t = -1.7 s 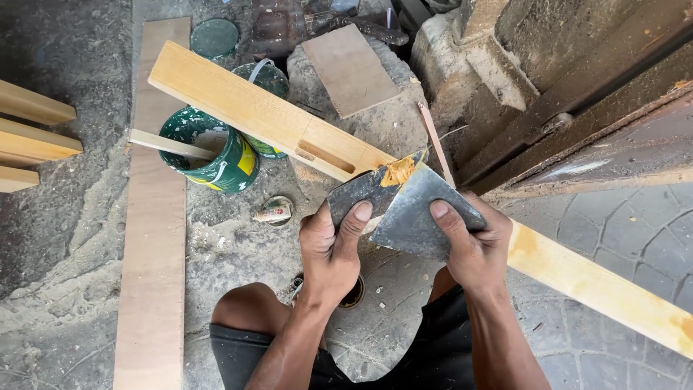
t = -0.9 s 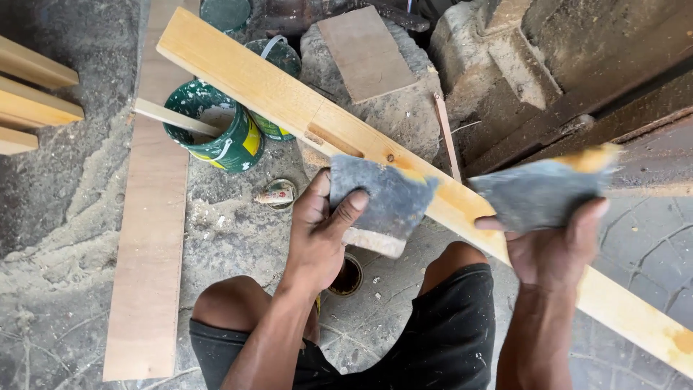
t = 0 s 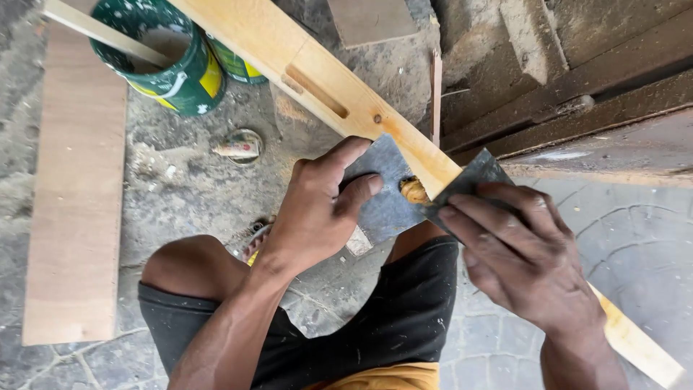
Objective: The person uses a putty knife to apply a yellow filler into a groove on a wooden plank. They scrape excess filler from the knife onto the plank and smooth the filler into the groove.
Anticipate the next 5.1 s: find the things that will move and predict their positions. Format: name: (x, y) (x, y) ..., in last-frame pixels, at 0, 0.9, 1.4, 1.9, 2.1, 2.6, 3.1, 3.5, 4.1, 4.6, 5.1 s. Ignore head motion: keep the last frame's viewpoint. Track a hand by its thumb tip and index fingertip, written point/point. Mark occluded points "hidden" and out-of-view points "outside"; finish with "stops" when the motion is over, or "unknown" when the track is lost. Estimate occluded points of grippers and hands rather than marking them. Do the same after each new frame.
metal putty scraper with pale wrapped grip: (383, 190) (403, 169) (406, 177) (376, 156) (394, 174) (397, 161) (422, 172) (437, 183) (453, 202) (456, 200) (449, 195)
plain gray metal scraper blade: (471, 190) (467, 190) (467, 196) (519, 225) (467, 220) (489, 187) (502, 184) (504, 195) (504, 220) (519, 209) (528, 226)
left hand: (380, 179)/(378, 141) (392, 164)/(399, 140) (404, 179)/(408, 157) (360, 144)/(362, 127) (383, 163)/(389, 159) (384, 160)/(376, 153) (414, 158)/(411, 170) (432, 174)/(421, 193) (455, 189)/(454, 195) (462, 209)/(461, 209) (451, 200)/(451, 215)
right hand: (465, 243)/(449, 212) (452, 249)/(443, 209) (444, 245)/(435, 213) (547, 259)/(522, 224) (503, 244)/(483, 218) (504, 240)/(483, 199) (477, 214)/(470, 199) (470, 235)/(465, 222) (492, 251)/(485, 233) (522, 249)/(510, 212) (509, 259)/(503, 234)

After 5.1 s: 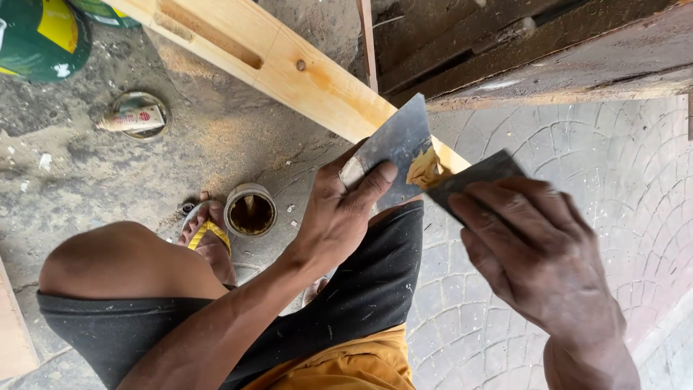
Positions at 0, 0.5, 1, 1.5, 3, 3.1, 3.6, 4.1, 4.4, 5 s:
metal putty scraper with pale wrapped grip: (394, 157) (408, 162) (405, 160) (398, 155) (378, 132) (385, 136) (384, 133) (378, 133) (374, 130) (383, 133)
plain gray metal scraper blade: (479, 183) (490, 175) (514, 182) (471, 194) (475, 197) (494, 182) (472, 180) (487, 144) (464, 160) (454, 150)
left hand: (397, 165)/(398, 179) (408, 172)/(407, 156) (395, 159)/(394, 144) (381, 166)/(357, 160) (379, 150)/(374, 142) (379, 148)/(376, 132) (368, 143)/(364, 128) (373, 147)/(374, 143) (373, 144)/(366, 127) (391, 142)/(378, 113)
right hand: (461, 220)/(453, 195) (487, 246)/(475, 203) (538, 238)/(511, 185) (493, 235)/(466, 193) (470, 231)/(459, 214) (504, 232)/(488, 191) (504, 207)/(473, 164) (498, 198)/(473, 155) (445, 209)/(434, 184) (442, 182)/(422, 168)

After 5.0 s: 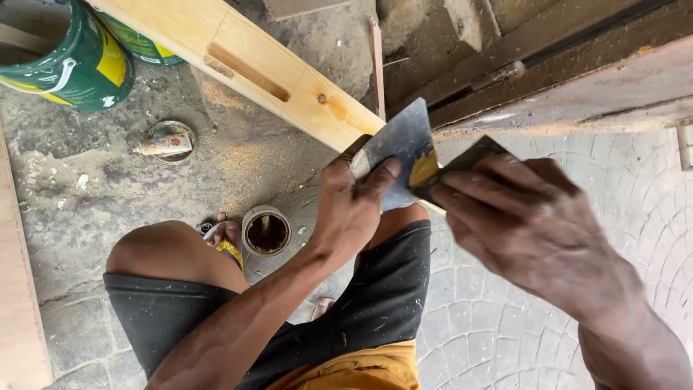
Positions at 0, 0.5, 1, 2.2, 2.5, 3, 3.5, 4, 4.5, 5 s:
metal putty scraper with pale wrapped grip: (397, 156) (405, 159) (400, 145) (323, 124) (330, 133) (359, 163) (351, 174) (323, 159) (364, 143) (362, 157)
plain gray metal scraper blade: (460, 169) (482, 162) (483, 176) (382, 190) (404, 201) (358, 208) (359, 187) (369, 177) (498, 180) (418, 179)
left hand: (405, 163)/(393, 139) (410, 167)/(403, 145) (396, 151)/(393, 145) (308, 173)/(307, 164) (344, 174)/(339, 150) (365, 190)/(368, 142) (373, 191)/(377, 138) (316, 192)/(326, 161) (356, 163)/(344, 130) (366, 163)/(344, 127)
right hand: (450, 197)/(433, 183) (472, 188)/(457, 175) (506, 225)/(481, 174) (411, 179)/(405, 176) (425, 180)/(415, 176) (386, 192)/(368, 181) (389, 169)/(373, 151) (401, 160)/(399, 168) (569, 185)/(522, 146) (438, 204)/(413, 178)

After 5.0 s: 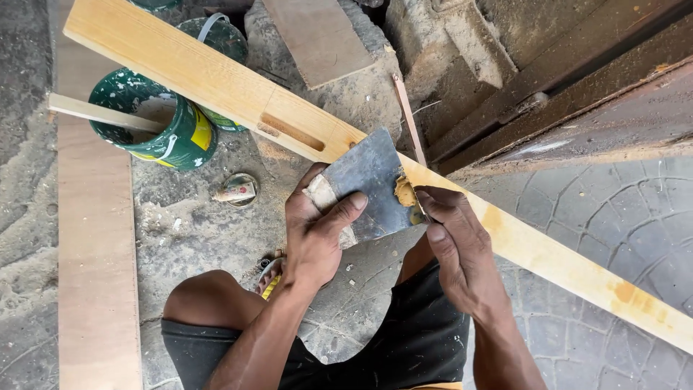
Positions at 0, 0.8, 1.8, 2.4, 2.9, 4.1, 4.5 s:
metal putty scraper with pale wrapped grip: (366, 190) (390, 198) (360, 162) (407, 181) (350, 174) (382, 197) (399, 198)
plain gray metal scraper blade: (420, 206) (482, 204) (513, 222) (445, 227) hidden (500, 231) (502, 233)
left hand: (368, 194)/(350, 166) (391, 200)/(369, 228) (361, 171)/(352, 164) (402, 193)/(400, 193) (341, 159)/(342, 174) (377, 204)/(364, 197) (404, 205)/(399, 173)
right hand: (439, 228)/(418, 205) (465, 256)/(451, 229) (555, 242)/(533, 211) (464, 237)/(443, 226) (461, 254)/(436, 231) (483, 279)/(470, 241) (490, 293)/(466, 248)

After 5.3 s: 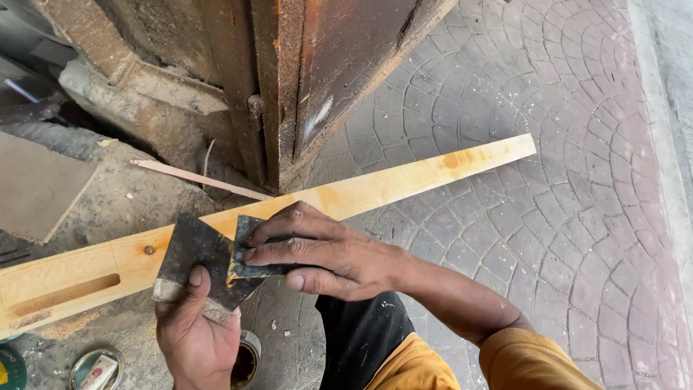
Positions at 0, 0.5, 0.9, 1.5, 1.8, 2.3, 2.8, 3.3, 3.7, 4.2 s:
metal putty scraper with pale wrapped grip: (204, 265) (194, 268) (189, 267) (180, 273) (180, 280) (195, 258) (197, 256) (186, 259) (187, 267) (152, 276)
plain gray metal scraper blade: (256, 247) (260, 242) (260, 246) (249, 252) (249, 256) (262, 251) (253, 249) (246, 239) (242, 232) (256, 236)
left hand: (201, 270)/(187, 242) (188, 273)/(172, 242) (186, 268)/(170, 241) (178, 277)/(155, 240) (174, 284)/(150, 248) (195, 266)/(187, 265) (198, 262)/(199, 263) (192, 270)/(204, 278) (191, 269)/(209, 294) (154, 282)/(165, 285)
right hand: (296, 283)/(251, 260) (298, 272)/(252, 249) (293, 271)/(252, 249) (281, 272)/(239, 254) (282, 274)/(239, 258) (288, 245)/(256, 233) (270, 258)/(260, 256) (262, 285)/(236, 270) (252, 276)/(233, 265) (283, 263)/(260, 254)

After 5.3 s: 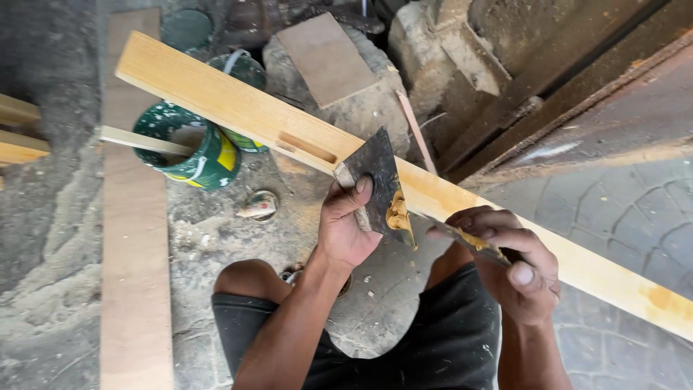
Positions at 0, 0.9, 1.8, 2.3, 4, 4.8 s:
metal putty scraper with pale wrapped grip: (375, 186) (370, 181) (355, 159) (360, 172) (251, 91) hidden
plain gray metal scraper blade: (474, 243) (486, 227) (497, 211) (445, 205) (358, 189) (456, 234)
left hand: (369, 185)/(376, 160) (370, 179)/(353, 174) (349, 156)/(328, 159) (362, 176)/(362, 186) (218, 77)/(221, 80) unknown
right hand: (516, 272)/(487, 243) (539, 266)/(508, 228) (549, 203)/(504, 188) (448, 229)/(438, 204) (385, 177)/(366, 168) (485, 238)/(475, 232)

